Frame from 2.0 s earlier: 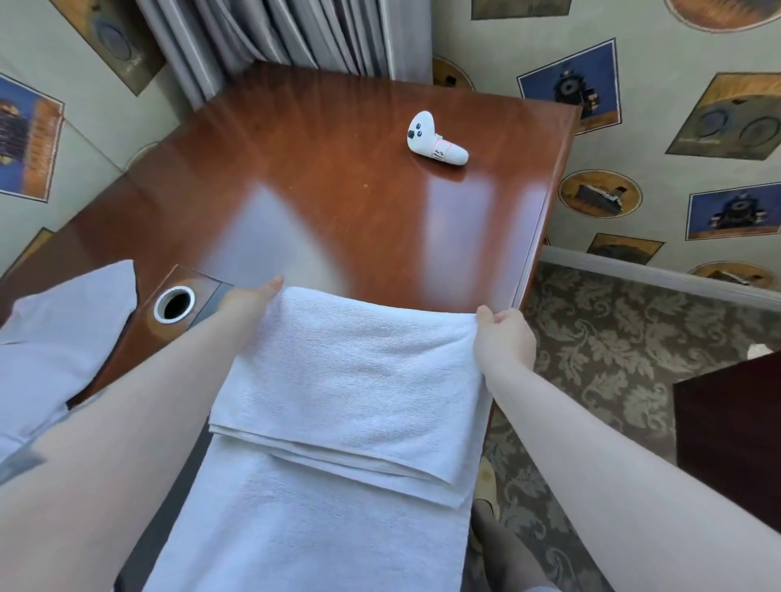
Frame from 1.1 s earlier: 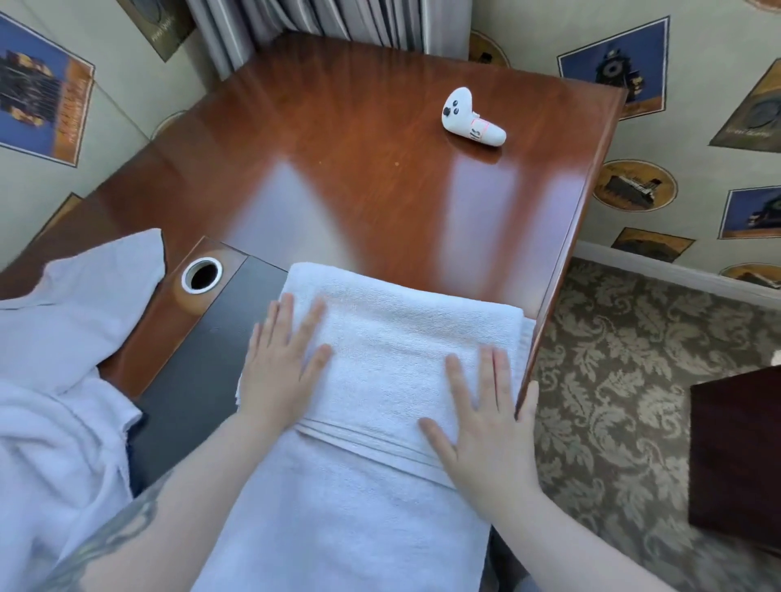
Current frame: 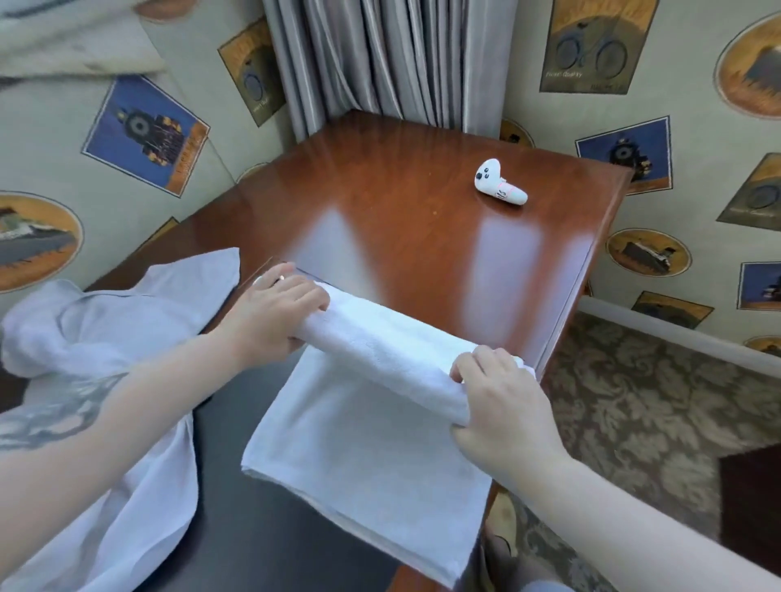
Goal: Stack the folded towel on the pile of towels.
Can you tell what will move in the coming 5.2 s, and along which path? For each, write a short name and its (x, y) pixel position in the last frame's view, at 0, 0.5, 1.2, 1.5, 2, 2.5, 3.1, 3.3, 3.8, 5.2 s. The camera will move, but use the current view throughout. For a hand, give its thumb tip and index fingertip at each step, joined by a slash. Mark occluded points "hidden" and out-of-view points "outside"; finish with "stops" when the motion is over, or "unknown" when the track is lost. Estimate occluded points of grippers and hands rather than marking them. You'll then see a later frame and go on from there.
large white bath towel: (384, 409) (377, 444) (372, 459) (372, 460) (368, 487) (361, 487) (361, 489) (365, 488) (373, 483) outside
left hand: (291, 331)/(320, 305) (206, 467)/(264, 429) (317, 424)/(298, 378) (355, 372)/(349, 336) (261, 463)/(238, 475) (267, 591)/(262, 591) outside outside outside outside
right hand: (472, 431)/(466, 394) outside/(401, 557) (421, 464)/(453, 416) (411, 399)/(427, 360) (441, 503)/(488, 467) (464, 444)/(473, 431) (461, 435)/(482, 450) (475, 421)/(490, 434) (463, 444)/(502, 442) outside

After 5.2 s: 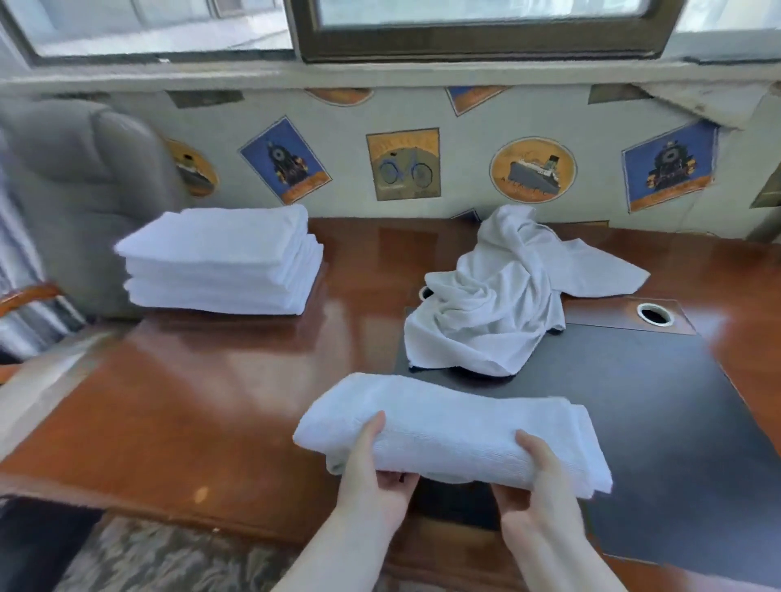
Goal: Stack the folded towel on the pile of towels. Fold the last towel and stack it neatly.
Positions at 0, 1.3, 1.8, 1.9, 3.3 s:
large white bath towel: (451, 433) (214, 233) stops
left hand: (397, 415)/(380, 418) (157, 221)/(169, 225) (127, 210)/(99, 183) (188, 207)/(190, 181) (187, 217)/(186, 200)
right hand: (508, 430)/(528, 436) (231, 237)/(259, 248) (222, 208)/(249, 181) (198, 216)/(210, 194) (227, 218)/(248, 204)

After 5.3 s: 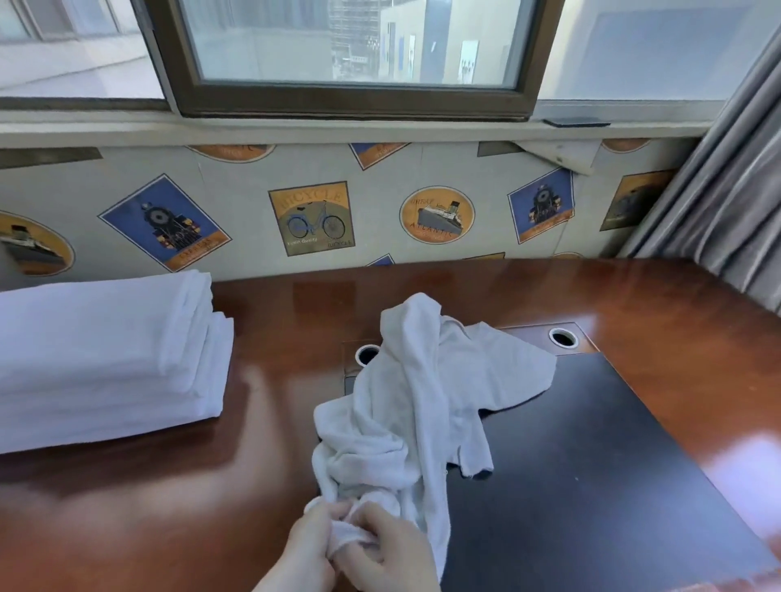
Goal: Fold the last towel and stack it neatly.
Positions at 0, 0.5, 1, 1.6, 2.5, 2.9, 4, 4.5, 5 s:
white hand towel: (491, 372) (491, 372) (491, 372) (471, 383) (511, 379) (528, 378) (580, 484) (555, 530) (531, 573)
crumpled white towel: hidden (357, 461) (397, 501) (361, 459) (438, 309) (436, 332) stops

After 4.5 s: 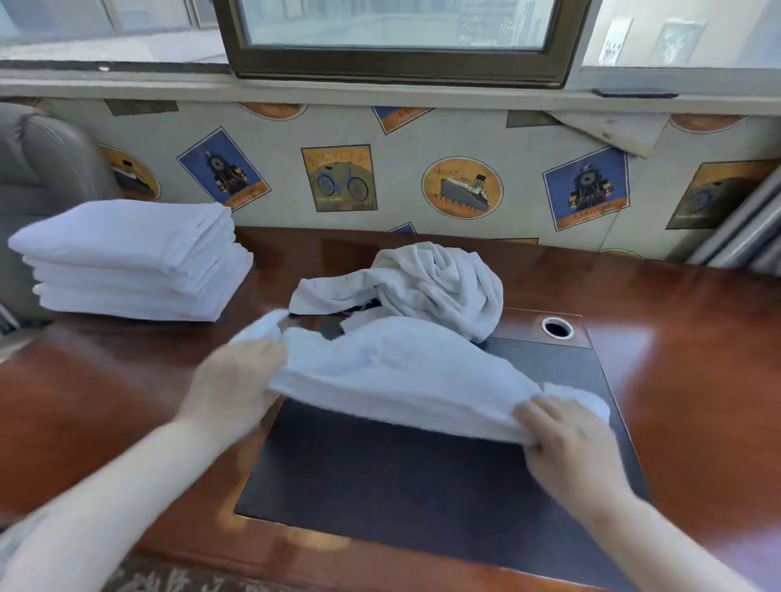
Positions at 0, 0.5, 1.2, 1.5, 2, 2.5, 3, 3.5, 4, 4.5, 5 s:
white hand towel: (394, 455) (374, 491) (328, 492) (344, 486) (325, 439) (259, 420) (250, 418) (299, 428) (342, 447) (359, 454) (447, 476)

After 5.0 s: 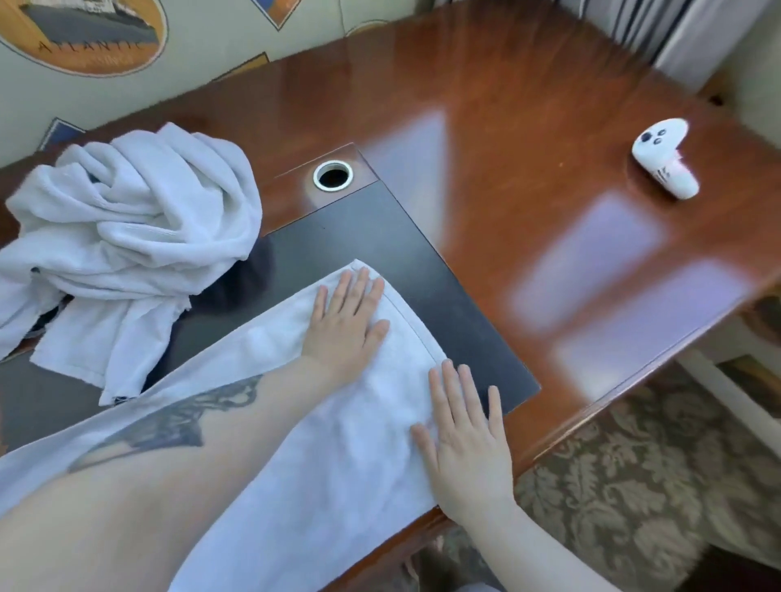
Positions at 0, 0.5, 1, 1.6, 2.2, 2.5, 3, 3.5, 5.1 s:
white hand towel: (275, 470) (300, 456) (221, 508) outside outside outside outside outside outside
left hand: (380, 318)/(374, 278) (360, 267)/(379, 248) (321, 294)/(332, 293) outside outside outside outside outside unknown
right hand: (420, 417)/(439, 371) (486, 427)/(510, 420) (405, 484)/(402, 479) outside outside outside outside outside outside

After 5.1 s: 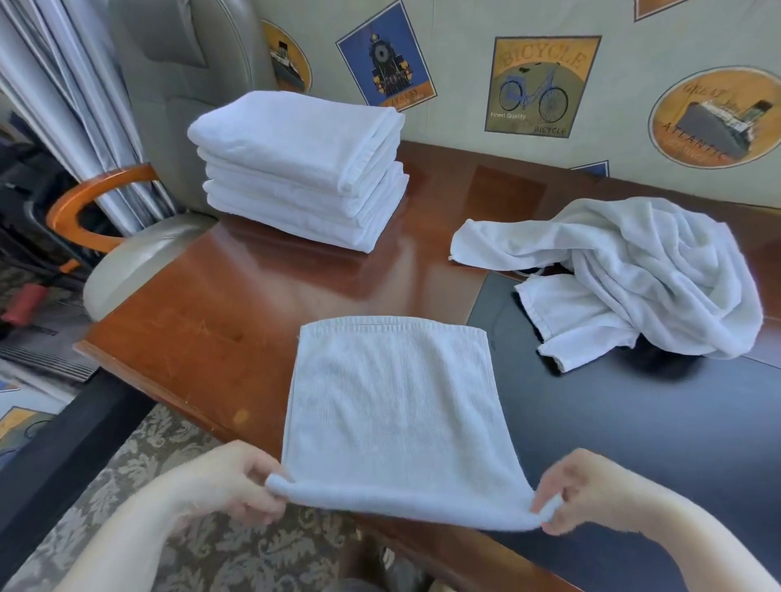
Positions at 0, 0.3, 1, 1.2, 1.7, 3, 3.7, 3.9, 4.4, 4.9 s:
white hand towel: (400, 425) (404, 434) (403, 405) (406, 397) (405, 397) (394, 375) (394, 400) (398, 408) (397, 432) (410, 411)
right hand: (549, 541)/(532, 526) (494, 385)/(481, 374) (472, 332)/(483, 321) (492, 318)/(494, 310) (477, 320)/(476, 320) (418, 338)/(431, 315) (461, 465)/(476, 422) (507, 481)/(522, 436) (488, 587)/(489, 559) (514, 460)/(520, 482)

